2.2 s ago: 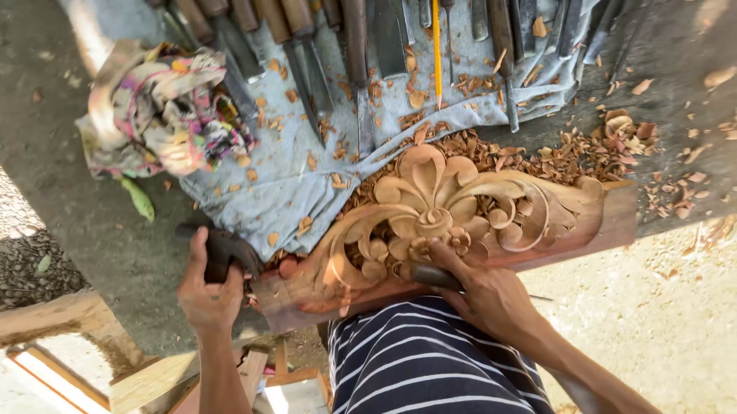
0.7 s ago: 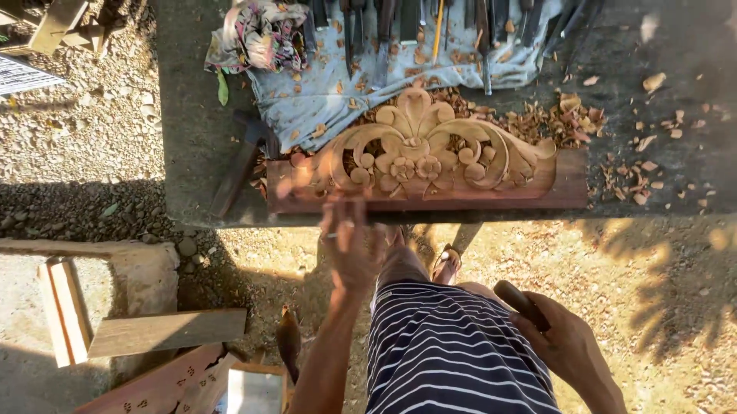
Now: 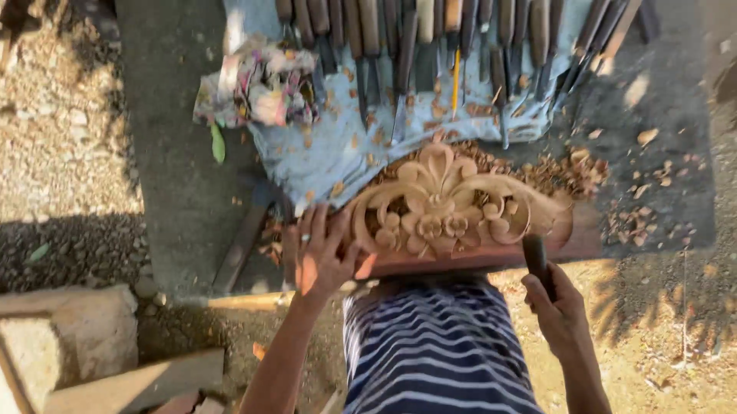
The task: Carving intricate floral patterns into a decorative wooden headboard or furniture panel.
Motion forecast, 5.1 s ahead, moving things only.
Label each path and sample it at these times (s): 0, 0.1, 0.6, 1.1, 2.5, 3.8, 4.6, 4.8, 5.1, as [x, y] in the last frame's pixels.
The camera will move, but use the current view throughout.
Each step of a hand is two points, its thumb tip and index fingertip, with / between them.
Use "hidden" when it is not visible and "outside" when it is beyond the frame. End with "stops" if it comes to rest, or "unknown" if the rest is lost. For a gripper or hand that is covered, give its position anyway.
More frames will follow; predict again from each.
narrow chisel with dark wooden handle: [541, 282] [529, 260] [458, 63] [444, 50] stops
wide flat chisel with dark wooden handle: [403, 85] [403, 85] [403, 85] [403, 85] [403, 85] [403, 85] [377, 55] [338, 157] [369, 186]
left hand: [356, 238]/[344, 211] [351, 241]/[337, 211] [350, 237]/[334, 213] [354, 234]/[338, 209] [375, 356]/[374, 357] [345, 243]/[339, 223] [352, 226]/[344, 207] [264, 152]/[261, 138] [353, 195]/[352, 181]
right hand: [525, 277]/[528, 269] [527, 255]/[522, 244] [456, 84]/[473, 57] [505, 235]/[522, 210] [492, 286]/[517, 241] [503, 195]/[510, 189] [370, 73]/[381, 56] [346, 169]/[344, 153] [356, 201]/[371, 176]

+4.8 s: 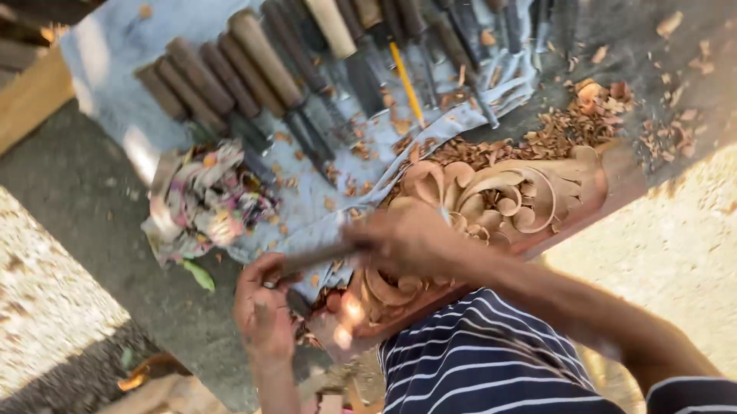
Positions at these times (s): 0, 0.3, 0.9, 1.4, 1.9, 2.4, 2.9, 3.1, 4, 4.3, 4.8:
wide flat chisel with dark wooden handle: [343, 250] [386, 260] [399, 226] [402, 224] [412, 215] [412, 208] [420, 205] [422, 208] [423, 216] [433, 203] [389, 298]
left hand: [261, 284]/[253, 257] [375, 283]/[369, 259] [383, 241]/[387, 219] [388, 237]/[393, 214] [399, 222]/[409, 200] [397, 218]/[408, 195] [408, 218]/[427, 187] [408, 226]/[433, 194] [413, 228]/[438, 197] [430, 208]/[448, 185] [351, 307]/[349, 287]
right hand: [357, 266]/[348, 240] [381, 287]/[389, 246] [390, 249]/[407, 209] [390, 246]/[408, 208] [392, 231]/[414, 200] [395, 227]/[419, 195] [403, 219]/[425, 187] [404, 224]/[426, 193] [408, 226]/[426, 191] [412, 217]/[431, 188] [402, 315]/[397, 284]

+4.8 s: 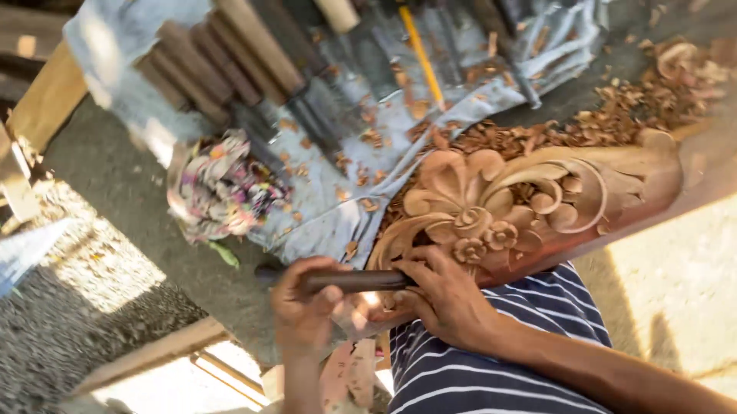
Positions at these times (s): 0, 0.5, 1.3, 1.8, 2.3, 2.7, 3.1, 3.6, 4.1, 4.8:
wide flat chisel with dark wooden handle: [389, 279] [383, 135] [421, 98] [412, 102] [404, 103] [403, 98] [395, 102] [384, 108] [377, 112] [366, 122]
left hand: [343, 291]/[345, 270] [379, 116]/[363, 63] [430, 80]/[420, 48] [424, 83]/[410, 55] [411, 98]/[391, 72] [407, 92]/[388, 63] [397, 94]/[374, 73] [384, 102]/[361, 76] [378, 110]/[354, 89] [368, 129]/[337, 99]
right hand: [402, 297]/[397, 265] [486, 142]/[486, 115] [423, 75]/[417, 84] [415, 73]/[411, 90] [403, 91]/[402, 93] [402, 86]/[398, 93] [393, 90]/[395, 95] [385, 97]/[385, 103] [375, 106]/[376, 102] [361, 126]/[354, 118]

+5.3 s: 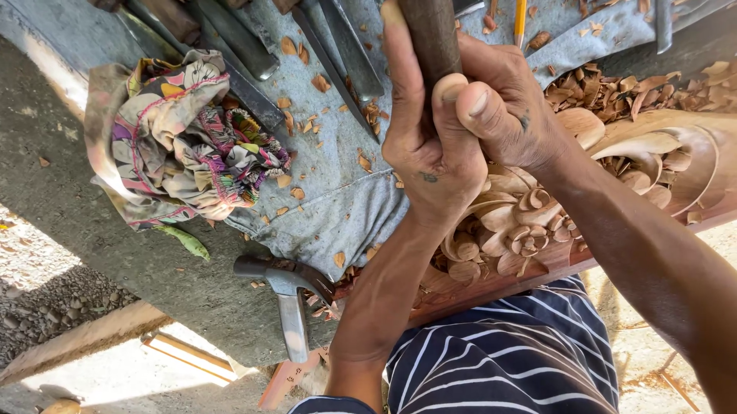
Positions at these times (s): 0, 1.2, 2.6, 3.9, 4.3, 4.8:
wide flat chisel with dark wooden handle: [443, 83] [303, 296] [441, 344] [596, 209] [587, 200] [583, 199]
left hand: [450, 98]/[392, 51] [290, 291]/[281, 232] [459, 344]/[419, 291] [693, 253]/[638, 224] [682, 240]/[638, 210] [675, 243]/[661, 204]
right hand: [473, 107]/[412, 66] [722, 145]/[695, 122] [627, 205]/[678, 171] [689, 260]/[660, 180] [688, 254]/[641, 183] [667, 249]/[640, 174]

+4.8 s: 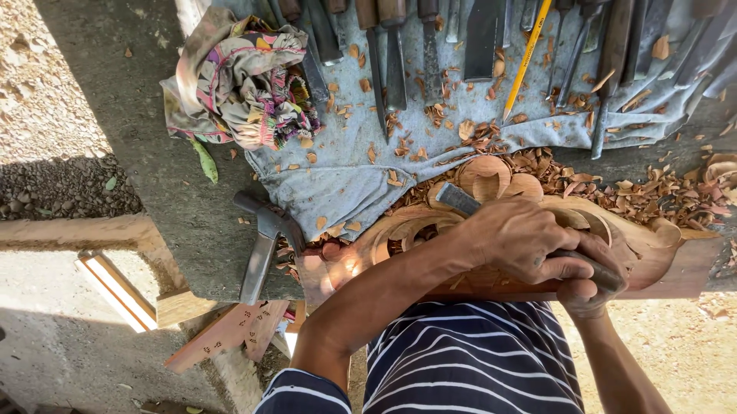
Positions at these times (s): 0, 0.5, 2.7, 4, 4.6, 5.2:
wide flat chisel with dark wooden handle: [532, 236] [546, 237] [538, 230] [599, 224] [576, 218] [571, 211]
left hand: [588, 277]/[584, 253] [604, 275]/[579, 260] [598, 264]/[584, 247] [617, 249]/[655, 220] [600, 247]/[645, 224] [602, 240]/[660, 209]
right hand: [581, 287]/[575, 233] [733, 307]/[669, 247] outside/[694, 170] [641, 274]/[659, 226] [624, 248]/[577, 207] [588, 233]/[575, 204]

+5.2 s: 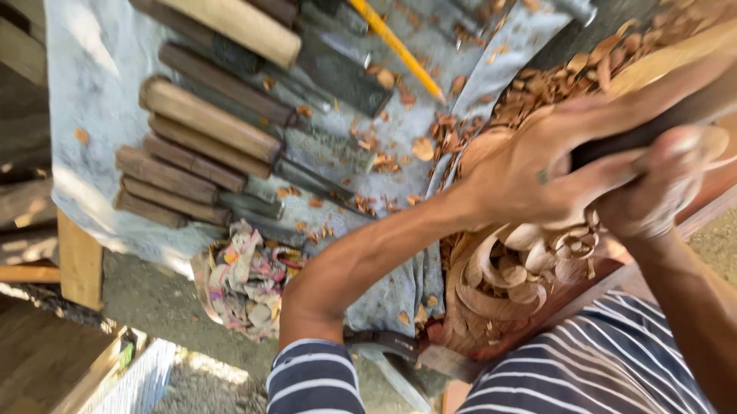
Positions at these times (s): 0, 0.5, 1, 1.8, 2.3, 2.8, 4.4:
wide flat chisel with dark wooden handle: [601, 151] [606, 136] [597, 134] [576, 164] [601, 156] [597, 146] [387, 363]
left hand: [652, 166]/[688, 84] [653, 146]/[668, 79] [643, 145]/[663, 84] [621, 180]/[637, 123] [648, 163]/[660, 105] [646, 157]/[653, 98] [397, 378]/[366, 329]
right hand: [653, 152]/[621, 121] [691, 119]/[600, 102] [671, 126]/[597, 89] [654, 151]/[611, 107] [683, 143]/[616, 89] [610, 167]/[620, 122] outside

